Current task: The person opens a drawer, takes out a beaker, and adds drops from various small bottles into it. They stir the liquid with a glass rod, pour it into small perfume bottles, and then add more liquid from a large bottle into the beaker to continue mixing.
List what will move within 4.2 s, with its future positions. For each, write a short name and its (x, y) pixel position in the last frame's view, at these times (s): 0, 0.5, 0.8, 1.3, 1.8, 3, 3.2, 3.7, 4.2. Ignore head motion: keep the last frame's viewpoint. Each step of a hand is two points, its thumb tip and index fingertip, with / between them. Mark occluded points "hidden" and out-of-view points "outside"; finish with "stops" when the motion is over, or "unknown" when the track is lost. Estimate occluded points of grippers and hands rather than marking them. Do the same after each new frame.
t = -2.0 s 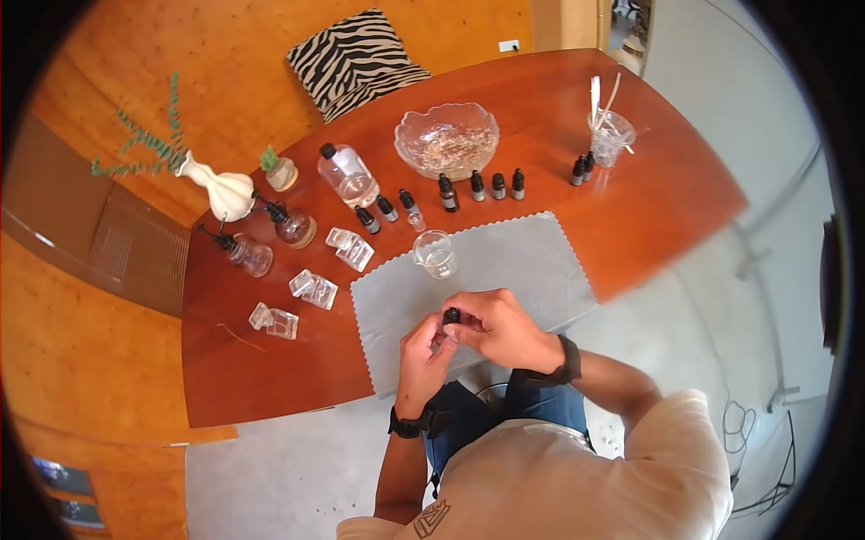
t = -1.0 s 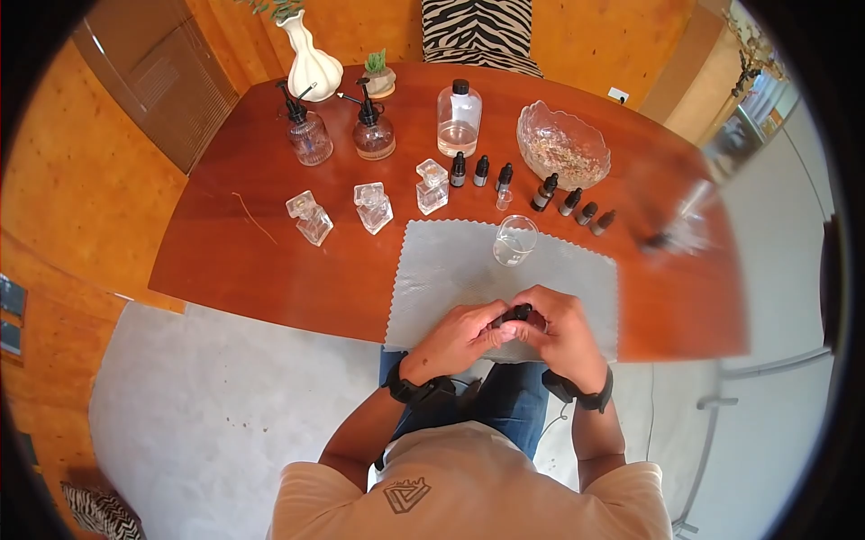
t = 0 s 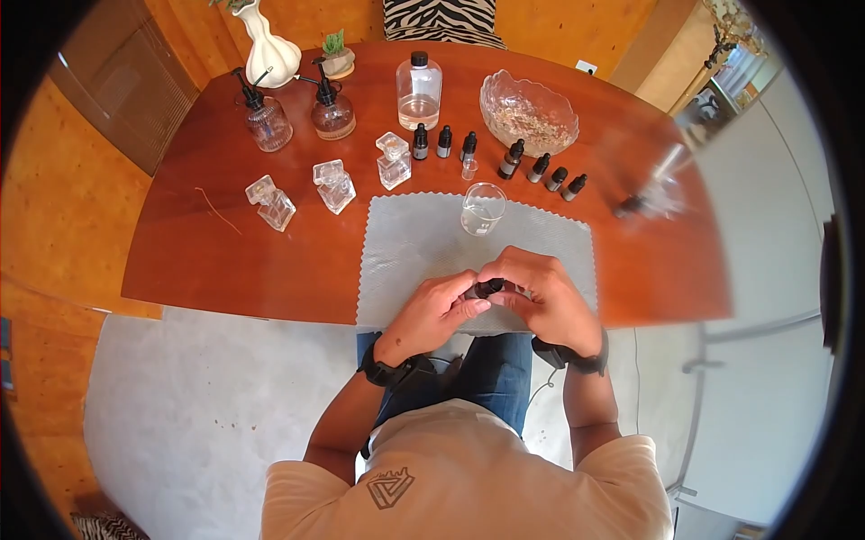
black dropper cap with pipette: (493, 285) (492, 285) (495, 288) (569, 161) (528, 214) (494, 291) stops
right hand: (498, 298)/(487, 276) (497, 299)/(484, 278) (503, 297)/(489, 277) (535, 179)/(541, 161) (515, 227)/(518, 211) (498, 301)/(491, 288) (499, 302)/(490, 288) (494, 296)/(500, 275) (491, 296)/(493, 280)

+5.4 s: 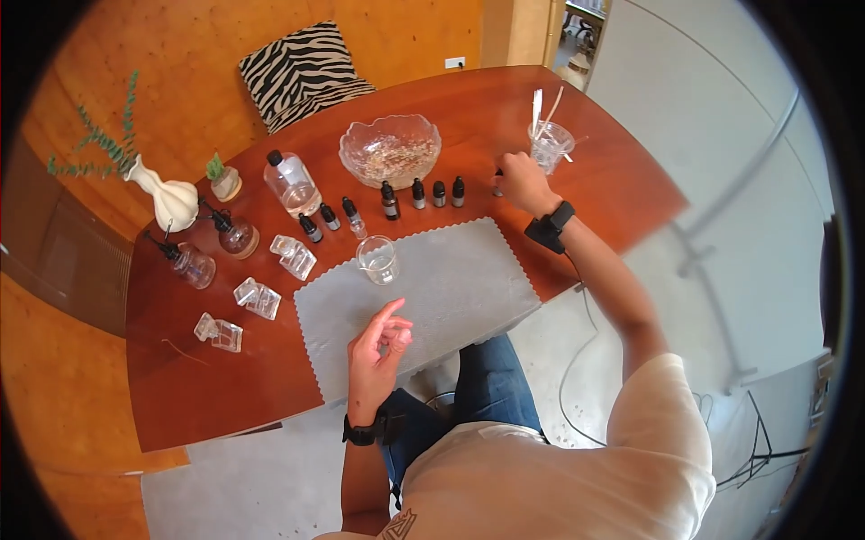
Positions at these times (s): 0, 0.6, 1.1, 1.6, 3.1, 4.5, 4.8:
tiny clear measuring cup: (359, 229) (359, 229) (359, 229) (368, 232) (444, 316) hidden hidden
left hand: (409, 331)/(400, 301) (410, 330)/(403, 304) (408, 331)/(403, 309) (407, 331)/(404, 310) (442, 318)/(453, 316) (373, 170)/(369, 167) (390, 170)/(384, 164)
right hand: (498, 176)/(506, 176) (454, 194)/(437, 178) (381, 232)/(355, 219) (370, 244)/(367, 230) (451, 334)/(432, 303) (496, 262)/(490, 256) (497, 261)/(493, 260)

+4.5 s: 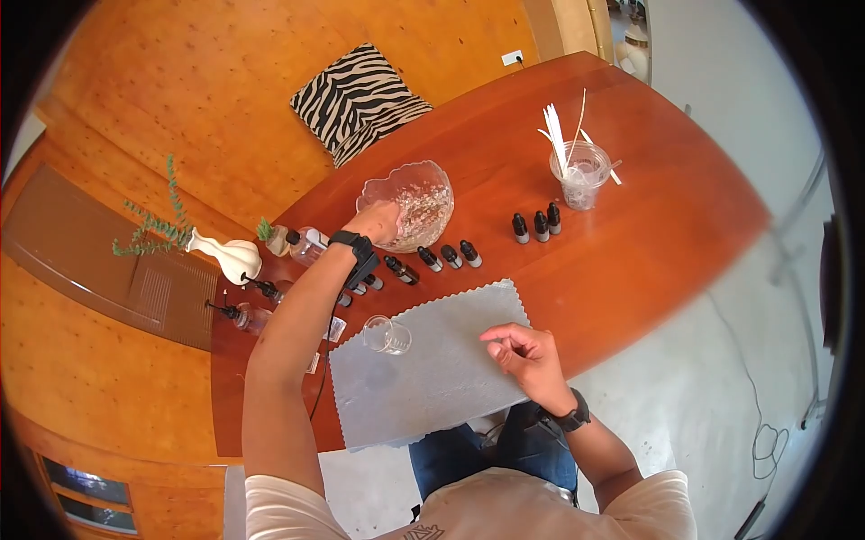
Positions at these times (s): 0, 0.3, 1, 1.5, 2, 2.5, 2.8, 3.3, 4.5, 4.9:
tiny clear measuring cup: hidden hidden (439, 193) (433, 197) (393, 191) (328, 301) (354, 339) (366, 338) (373, 283) (387, 290)
left hand: (394, 227)/(392, 223) (409, 227)/(404, 220) (440, 206)/(434, 204) (435, 197)/(435, 194) (391, 187)/(395, 183) (332, 296)/(334, 287) (351, 341)/(350, 333) (366, 341)/(366, 333) (376, 283)/(378, 267) (388, 291)/(392, 279)

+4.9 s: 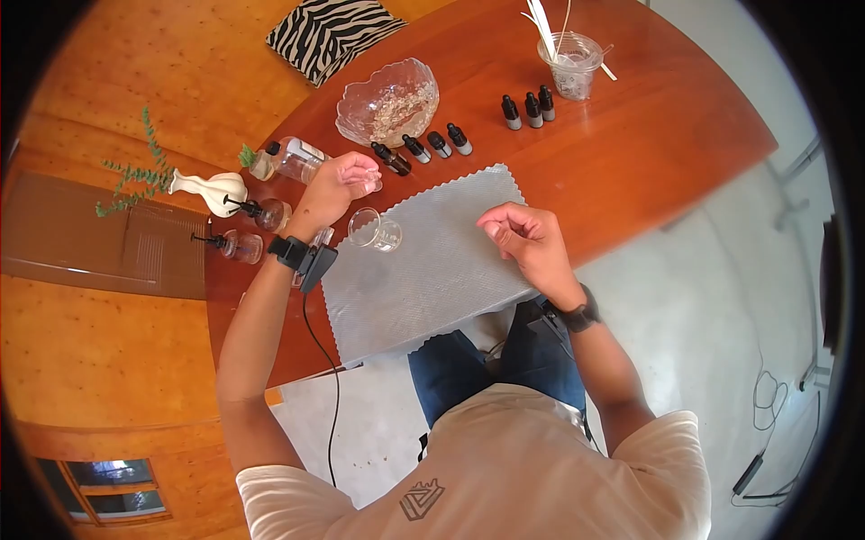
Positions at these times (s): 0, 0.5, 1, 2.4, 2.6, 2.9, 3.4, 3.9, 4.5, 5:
tiny clear measuring cup: (372, 182) (386, 194) stops
large clear bottle: (300, 159) (300, 159) (300, 159) (300, 159) (300, 159) (300, 159) (298, 161) (259, 274) (415, 354) (428, 354)
black screw cap: (273, 148) (273, 148) (273, 148) (273, 148) (273, 148) (273, 148) (273, 135) (223, 242) (342, 359) (357, 342)
left hand: (373, 183)/(377, 171) (385, 198)/(389, 186) (382, 204)/(388, 190) (350, 293)/(350, 279) (347, 295)/(346, 282) (340, 298)/(341, 284) (337, 300)/(338, 288) (317, 320)/(281, 297) (416, 390)/(371, 322) (421, 397)/(392, 319)
right hand: (488, 225)/(482, 230) (488, 227)/(483, 231) (488, 227)/(482, 231) (458, 234)/(449, 232) (340, 193)/(333, 188) (259, 158)/(265, 146) (272, 146)/(276, 132) (218, 258)/(229, 243) (343, 381)/(328, 357) (368, 370)/(342, 357)

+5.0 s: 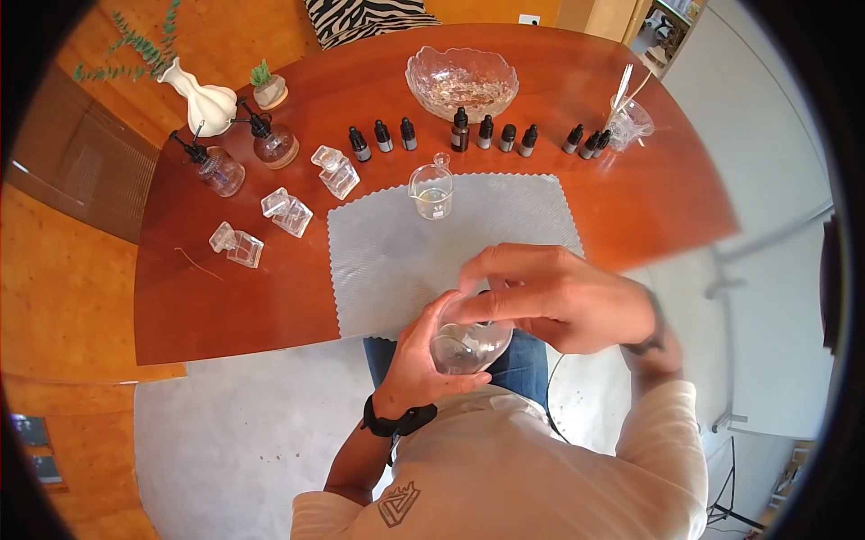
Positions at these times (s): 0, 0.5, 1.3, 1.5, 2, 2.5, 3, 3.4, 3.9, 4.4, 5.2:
large clear bottle: (470, 335) (467, 348) (385, 240) (382, 236) (366, 236) (358, 232) (365, 226) (366, 224) (369, 221) stops
black screw cap: (489, 298) (495, 319) (512, 199) (512, 198) stops
left hand: (486, 377)/(459, 288) (473, 395)/(464, 299) (418, 265)/(382, 185) (417, 261)/(381, 183) (403, 260)/(369, 187) (388, 258)/(361, 185) (394, 254)/(375, 177) (394, 254)/(379, 176) (395, 251)/(382, 173) stops
right hand: (497, 333)/(474, 313) (510, 327)/(492, 317) (513, 205)/(506, 187) (514, 204)/(507, 188) (518, 204)/(513, 190) (544, 220)/(541, 203) (544, 233)/(542, 226) stops

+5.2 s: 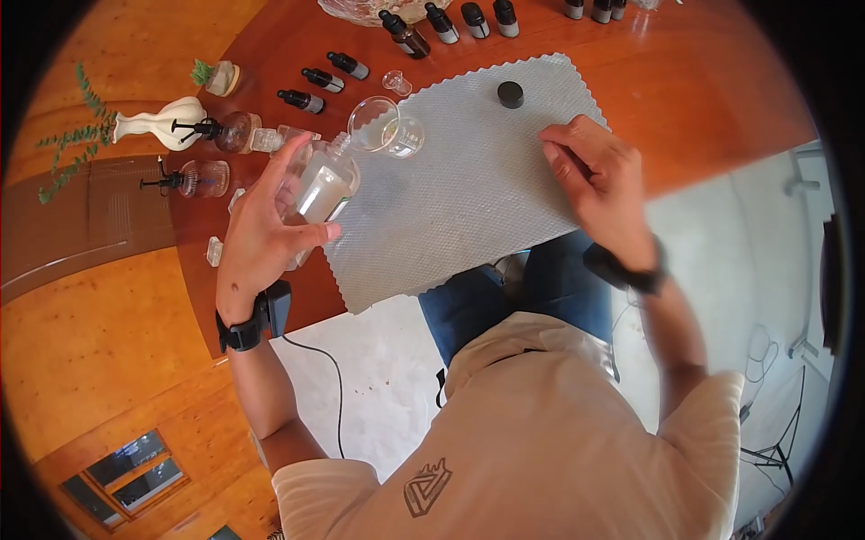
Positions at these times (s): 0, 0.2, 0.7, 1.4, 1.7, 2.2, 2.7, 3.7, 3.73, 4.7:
large clear bottle: (318, 189) (318, 189) (317, 188) (318, 186) (316, 185) (316, 184) (302, 223) (309, 236) stops
black screw cap: (510, 94) (510, 94) (510, 94) (510, 94) (510, 94) (510, 94) (510, 94) (258, 230) (257, 237) (262, 258)
left hand: (340, 232)/(306, 134) (341, 232)/(306, 134) (340, 232)/(309, 135) (337, 232)/(311, 134) (337, 232)/(311, 134) (339, 227)/(304, 132) (343, 249)/(267, 186) (351, 268)/(282, 207) (350, 268)/(282, 207) (351, 273)/(276, 215)
right hand: (555, 151)/(549, 141) (556, 152)/(548, 141) (557, 151)/(549, 140) (559, 151)/(553, 140) (561, 151)/(552, 140) (560, 151)/(553, 141) (547, 144)/(535, 113) (261, 260)/(232, 249) (259, 266)/(230, 257) (245, 302)/(242, 265)

